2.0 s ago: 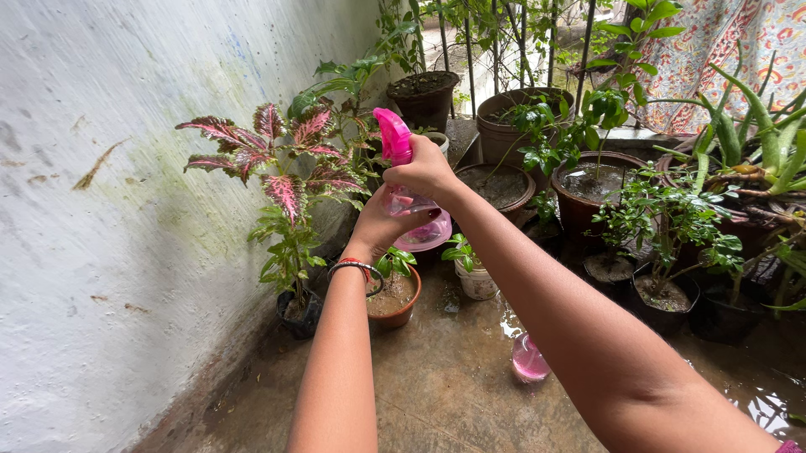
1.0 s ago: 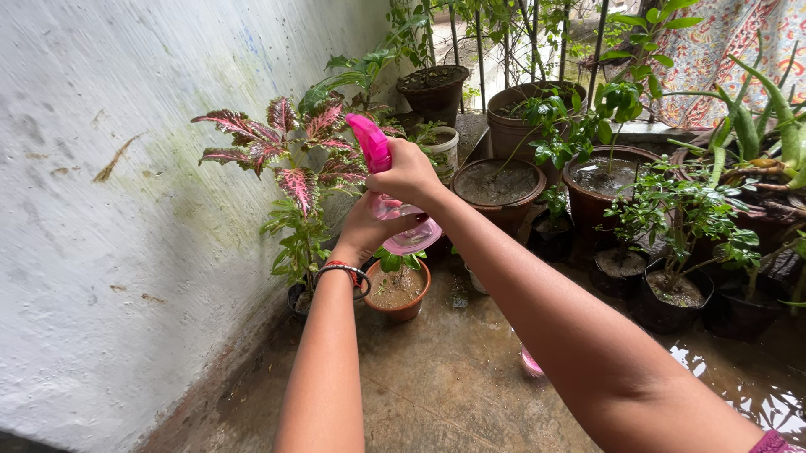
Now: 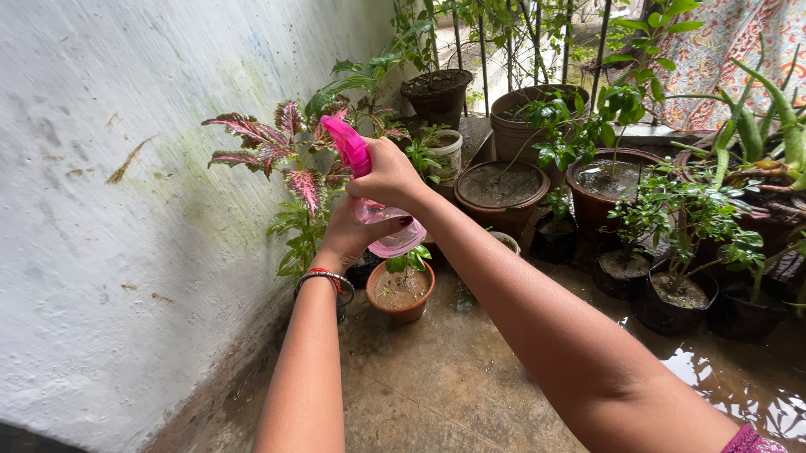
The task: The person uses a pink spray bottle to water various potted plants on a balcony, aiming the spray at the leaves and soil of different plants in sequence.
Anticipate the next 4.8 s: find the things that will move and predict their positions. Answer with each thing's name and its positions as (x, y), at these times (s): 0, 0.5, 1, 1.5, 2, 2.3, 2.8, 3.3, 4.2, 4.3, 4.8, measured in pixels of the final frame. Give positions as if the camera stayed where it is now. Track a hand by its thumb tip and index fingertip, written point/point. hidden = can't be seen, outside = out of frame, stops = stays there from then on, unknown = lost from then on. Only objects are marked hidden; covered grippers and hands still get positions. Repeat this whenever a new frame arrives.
pink spray bottle: (375, 195) (366, 202) (426, 187) (514, 170) (596, 175) (636, 178) (642, 185) (589, 188) (450, 197) stops
left hand: (404, 226)/(383, 190) (397, 231)/(379, 190) (448, 214)/(421, 176) (542, 203)/(518, 153) (616, 211)/(598, 166) (649, 213)/(637, 168) (654, 222)/(645, 181) (600, 224)/(593, 188) (468, 217)/(452, 193) stops
right hand: (356, 186)/(360, 167) (343, 194)/(347, 168) (405, 174)/(410, 152) (493, 153)/(498, 137) (578, 157)/(583, 142) (620, 154)/(631, 140) (630, 161)/(636, 149) (575, 168)/(587, 161) (432, 185)/(433, 170) (431, 188)/(431, 171) (435, 184)/(438, 168)

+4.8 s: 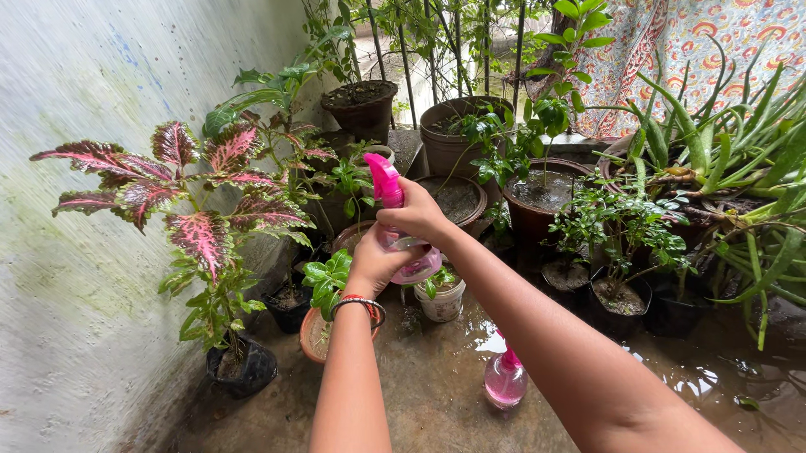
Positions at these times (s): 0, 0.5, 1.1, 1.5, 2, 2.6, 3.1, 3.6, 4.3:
pink spray bottle: (401, 228) (416, 218) (455, 210) (485, 207) (515, 203) (471, 205) (382, 200) (334, 216) (365, 200)
left hand: (424, 251)/(402, 223) (436, 247)/(416, 215) (475, 239)/(457, 205) (503, 235)/(484, 203) (534, 230)/(515, 200) (495, 239)/(476, 199) (413, 236)/(382, 189) (373, 250)/(336, 199) (399, 240)/(363, 193)
right hand: (380, 214)/(381, 195) (396, 208)/(396, 188) (437, 196)/(439, 180) (467, 191)/(470, 177) (500, 184)/(507, 177) (450, 189)/(449, 173) (355, 187)/(350, 157) (306, 208)/(307, 178) (343, 191)/(340, 165)

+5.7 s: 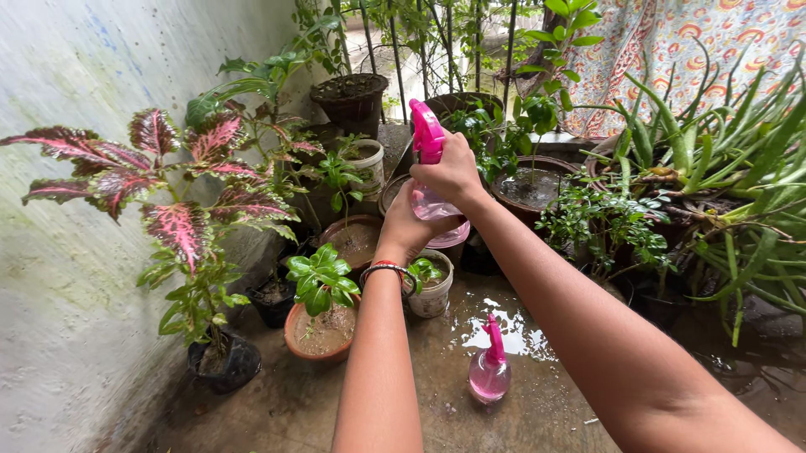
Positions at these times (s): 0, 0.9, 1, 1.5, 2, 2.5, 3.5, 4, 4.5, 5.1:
pink spray bottle: (436, 184) (473, 192) (472, 193) (452, 196) (389, 192) (340, 190) (367, 191) (431, 183) (480, 186) (512, 208)
left hand: (463, 221)/(432, 179) (501, 228)/(471, 187) (498, 229)/(468, 192) (478, 232)/(451, 191) (419, 225)/(390, 186) (374, 226)/(339, 184) (397, 222)/(362, 186) (459, 220)/(416, 168) (506, 220)/(473, 182) (537, 238)/(517, 198)
right hand: (419, 169)/(422, 143) (457, 178)/(458, 155) (454, 179)/(456, 157) (434, 183)/(440, 162) (369, 172)/(381, 156) (315, 171)/(322, 142) (338, 184)/(337, 151) (408, 166)/(409, 144) (457, 170)/(463, 158) (496, 190)/(506, 176)

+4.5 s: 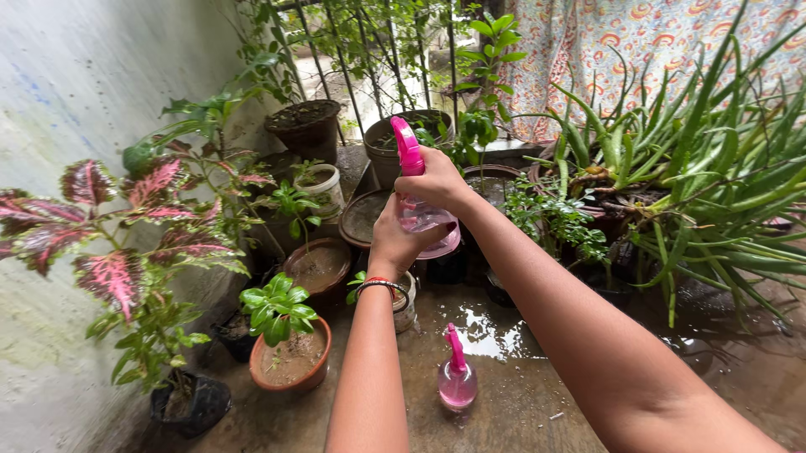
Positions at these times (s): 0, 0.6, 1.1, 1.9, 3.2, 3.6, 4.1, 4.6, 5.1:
pink spray bottle: (423, 198) (459, 215) (476, 221) (469, 233) (465, 235) (448, 235) (410, 246) (373, 252) (364, 254)
left hand: (450, 228)/(417, 194) (484, 242)/(465, 205) (500, 251)/(487, 227) (490, 253)/(488, 235) (482, 258)/(477, 238) (463, 251)/(453, 236) (429, 261)/(429, 245) (394, 267)/(394, 248) (390, 268)/(387, 243)
right hand: (400, 184)/(406, 172) (441, 199)/(451, 185) (462, 210)/(469, 196) (452, 219)/(458, 207) (448, 218)/(456, 209) (432, 220)/(435, 203) (392, 236)/(397, 220) (353, 246)/(358, 234) (346, 246)/(352, 235)

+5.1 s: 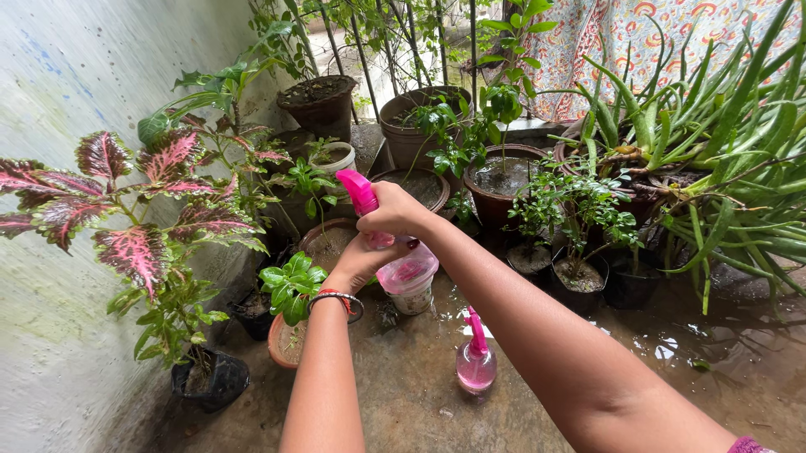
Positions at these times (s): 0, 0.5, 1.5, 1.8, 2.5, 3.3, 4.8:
pink spray bottle: (383, 234) (400, 214) (339, 230) (323, 238) (294, 225) (225, 262) (291, 223)
left hand: (409, 249)/(406, 224) (429, 230)/(418, 202) (372, 253)/(342, 213) (354, 264)/(328, 229) (327, 257)/(295, 212) (258, 290)/(233, 240) (323, 249)/(299, 208)
right hand: (365, 225)/(371, 214) (380, 205)/(383, 192) (314, 219)/(319, 197) (293, 228)/(296, 208) (262, 211)/(268, 191) (182, 257)/(186, 237) (256, 211)/(251, 186)

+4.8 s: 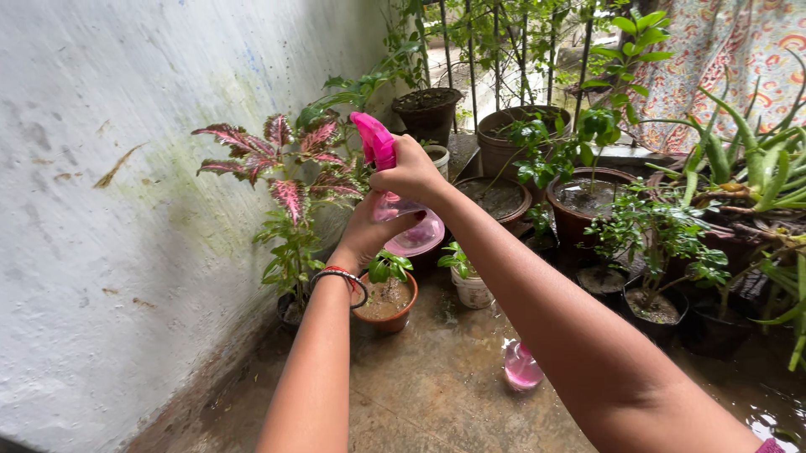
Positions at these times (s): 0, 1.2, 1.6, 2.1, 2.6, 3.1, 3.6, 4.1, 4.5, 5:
pink spray bottle: (397, 194) (649, 160) (630, 173) (628, 170) (730, 174) outside outside outside outside outside
left hand: (417, 217)/(403, 185) (673, 199)/(654, 151) (644, 209)/(631, 168) (644, 209)/(630, 161) (751, 220)/(734, 166) outside outside outside outside outside
right hand: (376, 180)/(375, 162) (629, 140)/(639, 122) (612, 154)/(624, 145) (605, 154)/(620, 134) (709, 152)/(730, 153) outside outside outside outside outside

